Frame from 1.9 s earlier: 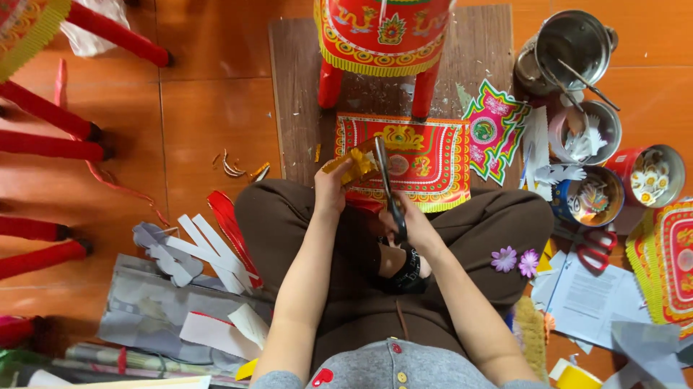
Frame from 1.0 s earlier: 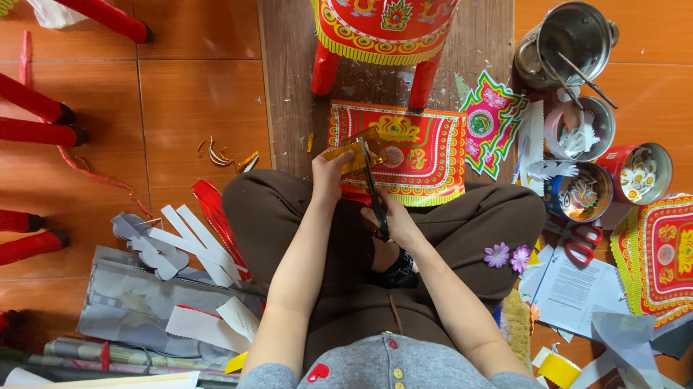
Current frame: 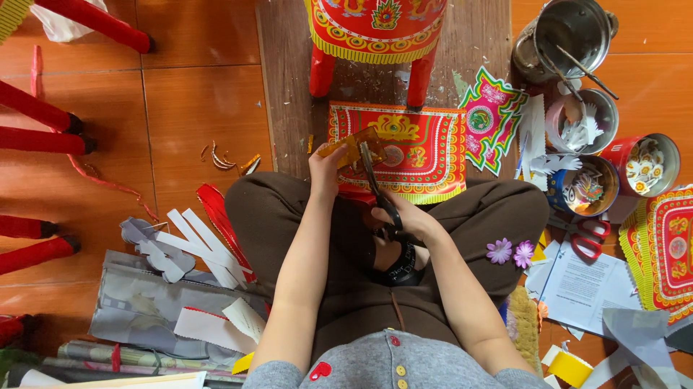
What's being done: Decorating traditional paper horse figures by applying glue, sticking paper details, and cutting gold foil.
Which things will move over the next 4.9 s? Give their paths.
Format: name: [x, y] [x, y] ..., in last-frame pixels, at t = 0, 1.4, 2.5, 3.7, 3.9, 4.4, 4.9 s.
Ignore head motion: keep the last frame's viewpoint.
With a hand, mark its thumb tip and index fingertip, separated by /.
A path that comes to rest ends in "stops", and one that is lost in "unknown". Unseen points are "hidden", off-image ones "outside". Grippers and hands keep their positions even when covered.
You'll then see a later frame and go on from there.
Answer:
gold foil piece: [343, 151] [349, 152] [354, 154] [345, 150] [346, 149] [355, 155] [358, 155]

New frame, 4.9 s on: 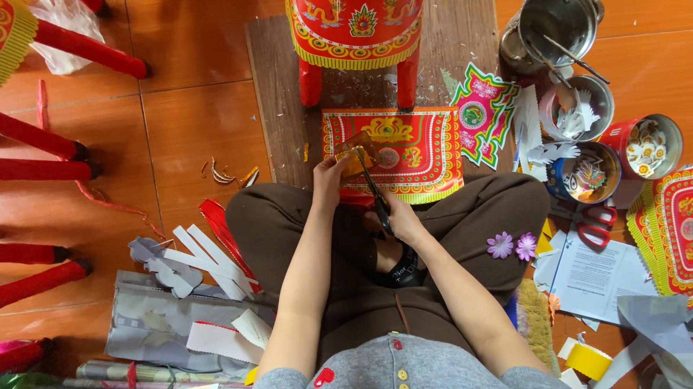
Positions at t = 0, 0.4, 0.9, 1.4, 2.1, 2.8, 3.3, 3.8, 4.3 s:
black-handled scissors: [375, 191] [374, 191] [369, 194] [391, 183] [389, 182] [367, 192] [370, 193] [370, 192] [386, 182]
gold foil piece: [352, 161] [349, 161] [339, 155] [343, 173] [339, 156] [347, 161] [352, 161] [341, 154] [341, 170]
left hand: [350, 156]/[346, 159] [343, 160]/[340, 168] [334, 150]/[331, 154] [344, 169]/[340, 172] [334, 150]/[331, 156] [346, 156]/[339, 163] [351, 160]/[348, 165] [335, 155]/[336, 160] [341, 169]/[337, 170]
right hand: [362, 215]/[370, 187] [361, 212]/[369, 189] [356, 211]/[365, 187] [404, 209]/[402, 171] [375, 212]/[389, 178] [345, 215]/[357, 188] [350, 208]/[360, 194] [355, 205]/[366, 187] [400, 205]/[395, 168]

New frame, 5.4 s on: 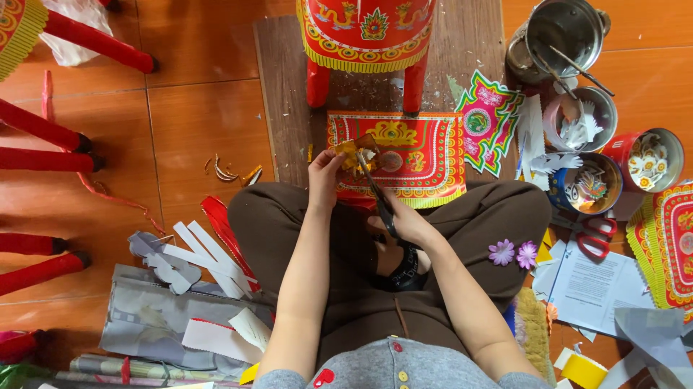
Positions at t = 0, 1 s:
gold foil piece: [345, 153] [358, 162]

